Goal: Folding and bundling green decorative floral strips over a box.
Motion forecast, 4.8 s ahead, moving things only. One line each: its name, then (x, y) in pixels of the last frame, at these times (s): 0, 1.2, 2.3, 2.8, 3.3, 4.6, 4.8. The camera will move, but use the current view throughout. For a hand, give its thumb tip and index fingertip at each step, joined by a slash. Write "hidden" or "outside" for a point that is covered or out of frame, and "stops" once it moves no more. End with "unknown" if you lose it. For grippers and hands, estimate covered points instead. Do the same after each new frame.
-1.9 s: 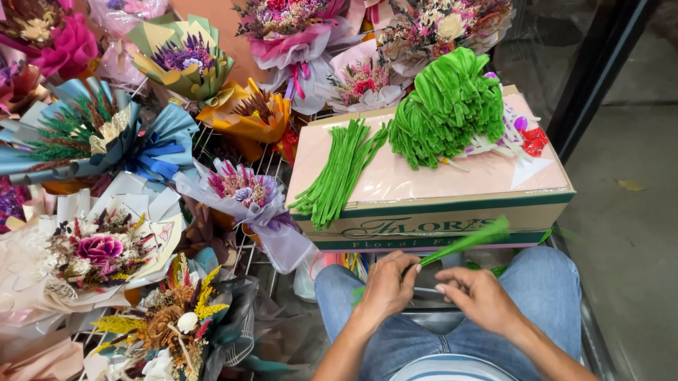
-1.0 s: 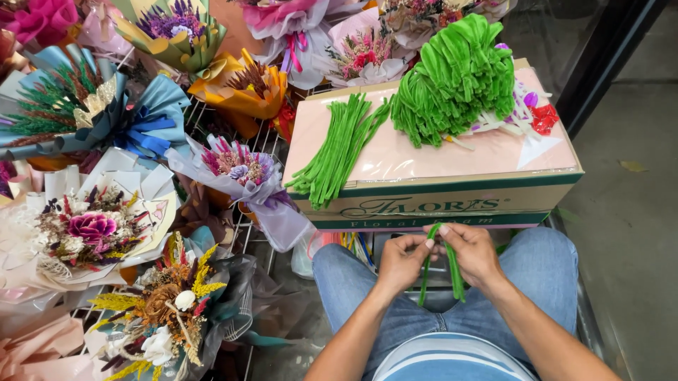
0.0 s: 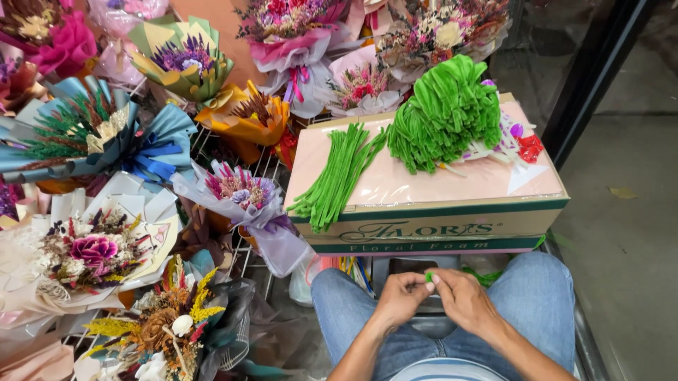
small bunch of green pipe cleaners: (429, 277) (431, 292) (433, 236) (444, 249) (415, 228) (439, 255) (440, 256)
left hand: (435, 284)/(436, 282) (426, 289)/(428, 296) (433, 235)/(431, 251) (433, 246)/(434, 244) (406, 220)/(410, 221) (440, 240)/(443, 239) (443, 245)/(449, 244)
right hand: (435, 277)/(426, 274) (431, 295)/(448, 306) (439, 258)/(438, 273) (445, 242)/(442, 235) (462, 254)/(464, 247) (461, 262)/(459, 220) (473, 259)/(445, 239)

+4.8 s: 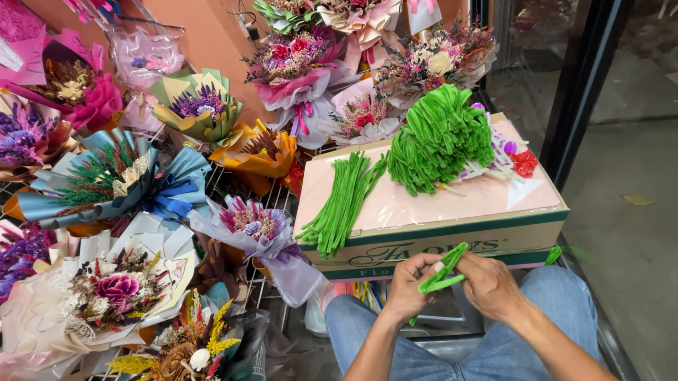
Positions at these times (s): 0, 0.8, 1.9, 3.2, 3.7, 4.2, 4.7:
small bunch of green pipe cleaners: (440, 275) (458, 259) (471, 255) (463, 248) (453, 242) (451, 247) (459, 240)
left hand: (441, 264)/(447, 262) (448, 274)/(449, 281) (446, 270)/(452, 283) (446, 266)/(448, 260) (440, 250)/(444, 257) (441, 246)/(446, 242) (447, 250)/(456, 250)
right hand: (473, 276)/(444, 258) (512, 232)/(481, 214) (451, 265)/(456, 294) (454, 256)/(465, 274) (454, 253)/(456, 240) (457, 245)/(456, 246) (461, 233)/(460, 260)

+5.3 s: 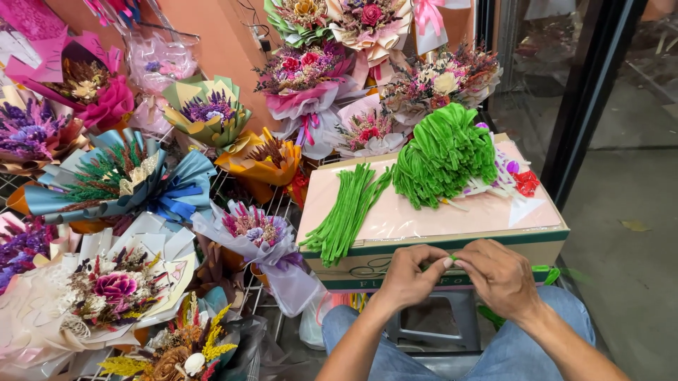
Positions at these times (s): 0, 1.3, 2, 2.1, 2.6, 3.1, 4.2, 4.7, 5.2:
small bunch of green pipe cleaners: (453, 260) (446, 279) (453, 279) (453, 279) (447, 281) (449, 282) (454, 281) (445, 258) (440, 260)
left hand: (450, 260)/(451, 260) (445, 254)/(448, 254) (439, 248)/(440, 247) (438, 248)/(439, 247) (444, 255)/(442, 248) (440, 251)/(440, 245) (440, 250)/(439, 248) (436, 245)/(440, 246) (426, 241)/(429, 240)
right hand: (458, 260)/(454, 255) (454, 256)/(444, 251) (449, 258)/(446, 277) (448, 259)/(438, 265) (451, 254)/(445, 251) (449, 249)/(443, 249) (449, 256)/(437, 256) (444, 258)/(440, 280) (447, 269)/(435, 279)

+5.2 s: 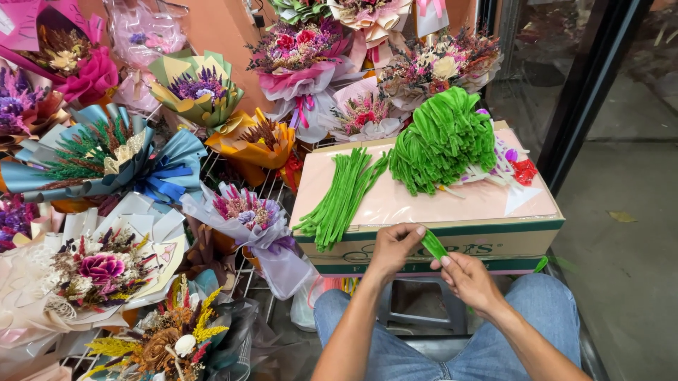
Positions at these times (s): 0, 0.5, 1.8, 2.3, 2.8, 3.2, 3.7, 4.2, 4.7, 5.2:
small bunch of green pipe cleaners: (436, 249) (442, 252) (433, 240) (431, 231) (425, 231) (432, 237) (429, 243) (440, 261) (438, 259) (433, 265)
left hand: (423, 229)/(426, 229) (423, 241)/(422, 242) (428, 233)/(431, 238) (435, 227)/(433, 221) (437, 240)/(445, 241) (431, 221)/(441, 220) (420, 212)/(434, 222) (439, 229)/(440, 229) stops
right hand: (443, 258)/(430, 268) (455, 256)/(447, 269) (434, 245)/(433, 244) (438, 247)/(429, 251) (435, 257)/(432, 275) (438, 255)/(429, 268) (436, 260)/(428, 275) (439, 240)/(432, 241) (442, 239)/(437, 246) (437, 242)/(434, 258)

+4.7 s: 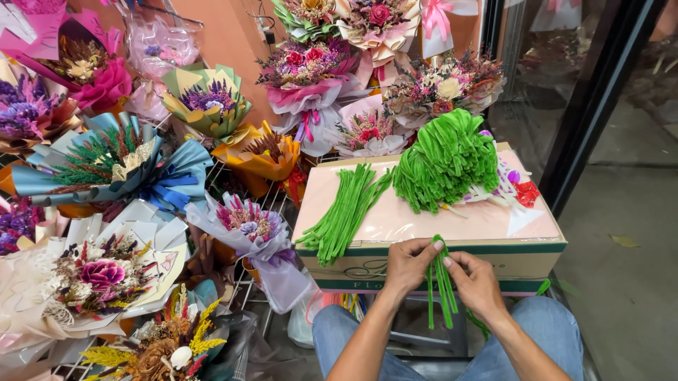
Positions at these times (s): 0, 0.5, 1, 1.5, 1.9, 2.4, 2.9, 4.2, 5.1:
small bunch of green pipe cleaners: (442, 279) (437, 285) (438, 282) (430, 250) (427, 248) (431, 256) (423, 252) (422, 250) (432, 264)
left hand: (440, 243)/(442, 243) (442, 246)/(444, 244) (434, 241)/(440, 244) (438, 245)/(442, 255) (445, 255)/(457, 269) (400, 231)/(416, 232) (431, 254)/(452, 257) (438, 259)/(442, 258) (424, 239)/(431, 243)
right hand: (446, 259)/(441, 267) (441, 262)/(437, 278) (433, 264)/(427, 277) (433, 270)/(436, 289) (439, 273)/(441, 294) (442, 277)/(435, 294) (439, 272)/(431, 286) (439, 277)/(434, 272) (442, 284)/(435, 298)

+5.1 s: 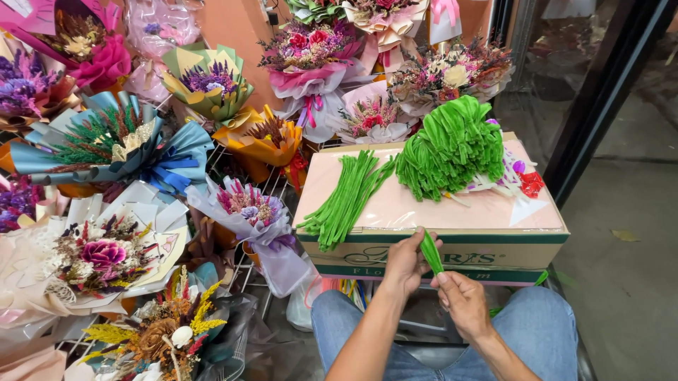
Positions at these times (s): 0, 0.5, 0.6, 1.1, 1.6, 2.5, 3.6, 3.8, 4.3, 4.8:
small bunch of green pipe cleaners: (431, 255) (432, 258) (437, 251) (432, 263) (432, 239) (431, 244) (430, 238) (427, 245) (433, 246) (436, 233)
left hand: (424, 229)/(431, 233) (421, 223)/(435, 232) (414, 223)/(430, 243) (437, 245)/(445, 244) (445, 264)/(460, 270) (435, 236)/(440, 241) (437, 252)/(442, 244) (446, 262)/(452, 270) (439, 240)/(443, 235) (427, 237)/(421, 218)
right hand: (440, 275)/(433, 288) (443, 283)/(434, 297) (447, 279)/(437, 291) (439, 285)/(429, 295) (451, 265)/(452, 279) (443, 268)/(436, 284) (443, 262)/(435, 280) (443, 266)/(447, 295) (444, 267)/(435, 283) (448, 258)/(439, 273)

